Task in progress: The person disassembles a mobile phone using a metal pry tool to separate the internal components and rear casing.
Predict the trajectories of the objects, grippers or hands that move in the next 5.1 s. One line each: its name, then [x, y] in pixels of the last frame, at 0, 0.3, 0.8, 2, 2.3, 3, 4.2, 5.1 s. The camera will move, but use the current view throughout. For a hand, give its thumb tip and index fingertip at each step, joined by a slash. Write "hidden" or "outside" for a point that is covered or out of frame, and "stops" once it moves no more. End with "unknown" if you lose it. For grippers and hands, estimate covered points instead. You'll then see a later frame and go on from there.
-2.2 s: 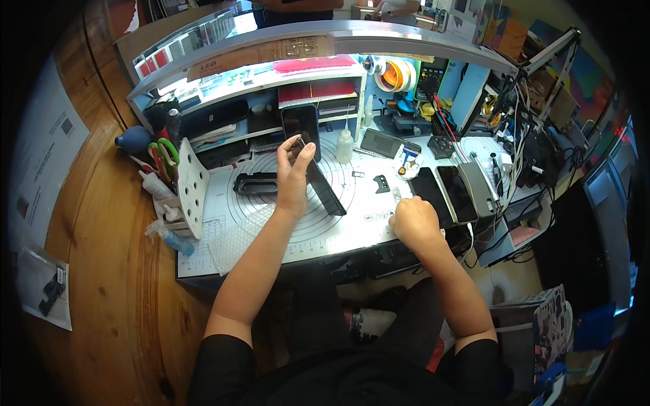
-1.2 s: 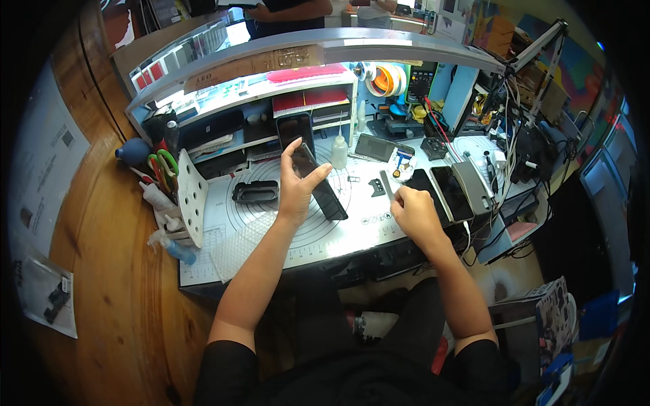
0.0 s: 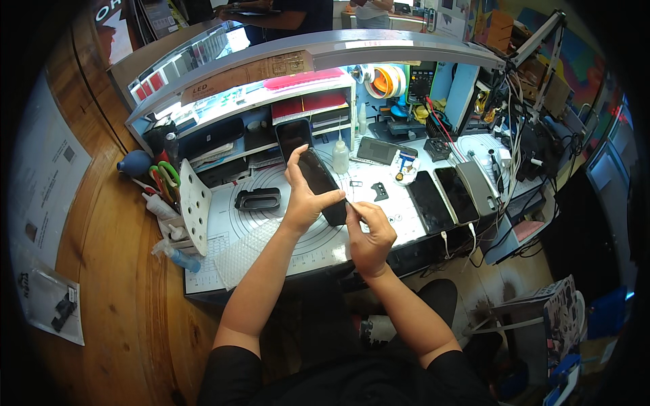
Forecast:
black smartphone: [322, 184] [322, 183] [323, 185] [315, 175] [328, 187] [336, 187] [340, 187] [342, 180]
flat metal pry tool: [357, 211] [362, 207] [364, 211] [323, 187] [355, 163] [378, 161] [376, 147] [373, 143]
left hand: [338, 194]/[303, 148] [335, 195]/[303, 148] [339, 199]/[307, 149] [341, 188]/[310, 150] [350, 199]/[311, 148] [347, 208]/[331, 157] [350, 204]/[337, 158] [353, 203]/[318, 149]
right hand: [349, 211]/[352, 205] [350, 207]/[353, 202] [354, 208]/[356, 206] [328, 180]/[329, 171] [337, 164]/[339, 160] [358, 171]/[357, 163] [353, 166]/[341, 161] [364, 153]/[365, 148]

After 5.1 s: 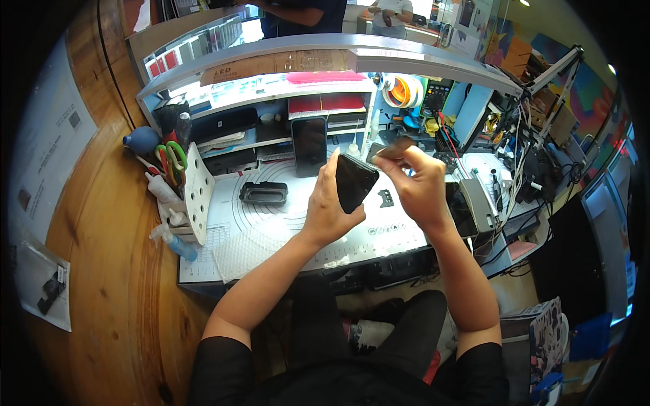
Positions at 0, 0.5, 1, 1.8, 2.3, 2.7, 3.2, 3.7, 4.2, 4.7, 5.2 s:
black smartphone: [353, 183] [362, 188] [363, 191] [369, 214] [367, 214] [363, 211] [363, 209] stops
flat metal pry tool: [392, 150] [395, 160] [392, 150] [428, 214] [410, 222] [395, 228] [412, 224] [413, 206] [384, 215] [402, 189] [380, 183]
left hand: [361, 207]/[334, 149] [360, 209]/[347, 154] [361, 212]/[354, 159] [346, 215]/[383, 197] [345, 214]/[381, 199] [342, 217]/[375, 194] [341, 211]/[368, 183] stops
right hand: [382, 159]/[383, 154] [377, 169]/[378, 163] [375, 163]/[375, 158] [412, 215]/[410, 212] [402, 217]/[404, 214] [400, 221]/[398, 213] [399, 222]/[400, 216] [397, 212]/[398, 206] [390, 212]/[387, 202] [387, 198]/[388, 194] [378, 191]/[379, 187]

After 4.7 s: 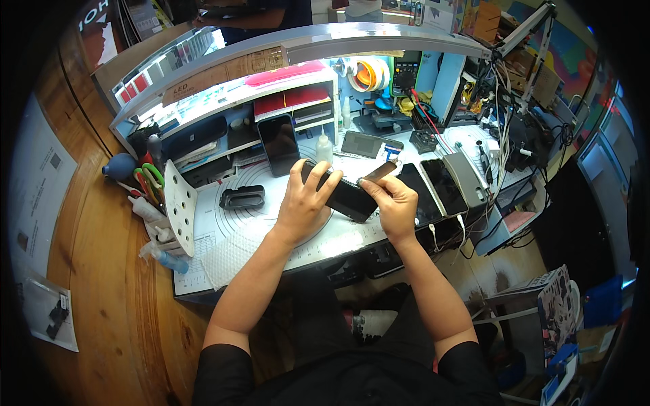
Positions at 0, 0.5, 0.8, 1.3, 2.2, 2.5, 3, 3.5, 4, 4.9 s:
black smartphone: [341, 194] [340, 197] [344, 194] [329, 175] [318, 172] [317, 167] [318, 166] [288, 154] [286, 153] [312, 163]
flat metal pry tool: [378, 174] [353, 171] [384, 151] [423, 168] hidden hidden hidden hidden hidden hidden
black plastic phone rear frame: hidden hidden hidden [333, 175] [336, 170] [342, 161] [358, 157] [360, 158] [312, 208] [310, 200]
left hand: [322, 203]/[340, 172] [323, 204]/[342, 173] [326, 203]/[340, 171] [335, 190]/[333, 162] [316, 177]/[337, 169] [303, 167]/[333, 166] [288, 159]/[332, 164] [256, 153]/[304, 144] [252, 153]/[299, 141] [278, 157]/[328, 155]
right hand: [364, 186]/[365, 181] [353, 180]/[353, 176] [371, 161]/[370, 166] [424, 167]/[431, 165] [332, 220]/[344, 179] [345, 208]/[350, 177] [366, 198]/[357, 174] [347, 197]/[370, 177] [322, 224]/[332, 193] [332, 215]/[335, 196]

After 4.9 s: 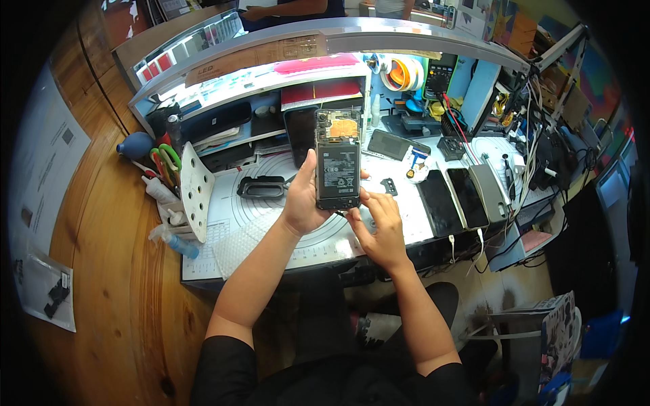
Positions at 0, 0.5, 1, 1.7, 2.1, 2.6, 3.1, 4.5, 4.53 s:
black smartphone: [338, 159] [336, 160] [339, 162] [368, 199] [367, 199] [367, 200] [369, 202] [305, 146] [305, 145]
left hand: [303, 149]/[355, 153] [303, 148]/[353, 153] [308, 151]/[357, 156] [347, 182]/[378, 198] [347, 183]/[377, 200] [352, 187]/[377, 201] [355, 189]/[376, 207] [271, 143]/[323, 133] [270, 143]/[321, 133]
right hand: [352, 215]/[358, 195] [354, 217]/[359, 204] [365, 216]/[370, 200] [386, 201]/[392, 196] [386, 201]/[390, 195] [385, 200]/[389, 199] [383, 202]/[386, 195] [382, 212]/[387, 212] [377, 218]/[383, 218]

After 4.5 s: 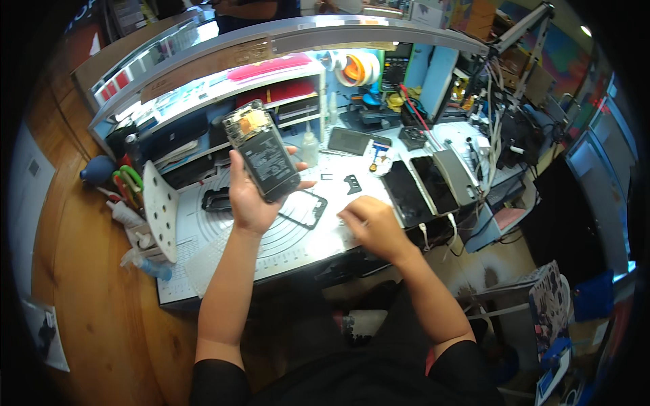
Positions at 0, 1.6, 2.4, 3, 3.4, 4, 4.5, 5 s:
black smartphone: [262, 152] [297, 168] [300, 178] [305, 181] stops
flat metal pry tool: hidden [413, 165] [362, 197] [356, 202] [353, 203] [352, 200] stops
left hand: [227, 154]/[277, 138] [268, 154]/[313, 152] [268, 159]/[316, 164] [273, 161]/[319, 165] [275, 162]/[320, 167] [305, 170]/[324, 185] stops
right hand: [342, 216]/[348, 216] [421, 166]/[419, 160] [349, 197]/[346, 185] [341, 204]/[342, 192] [338, 203]/[339, 192] [339, 201]/[332, 193] [343, 198]/[335, 190] [346, 198]/[337, 189]

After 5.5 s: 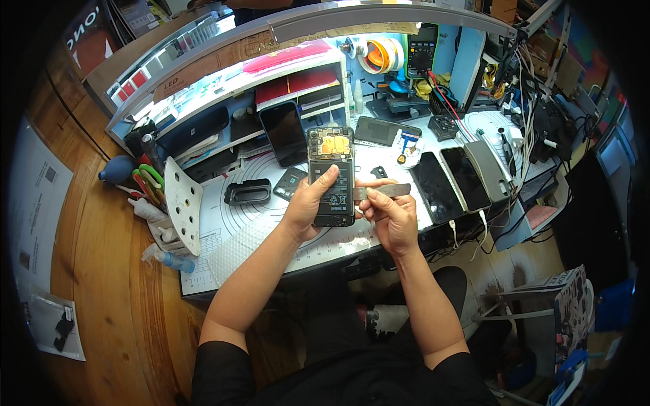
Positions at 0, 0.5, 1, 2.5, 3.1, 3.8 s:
black smartphone: [331, 177] [333, 174] [339, 183] [348, 188] [342, 182] [327, 173]
left hand: [331, 165]/[350, 175] [341, 173]/[350, 175] [346, 183]/[354, 182] [353, 188]/[365, 191] [351, 179]/[359, 185] [331, 162]/[344, 168]
right hand: [373, 192]/[365, 183] [368, 190]/[364, 183] [375, 189]/[369, 179] [392, 187]/[377, 182] [374, 191]/[370, 184] [357, 197]/[352, 190]

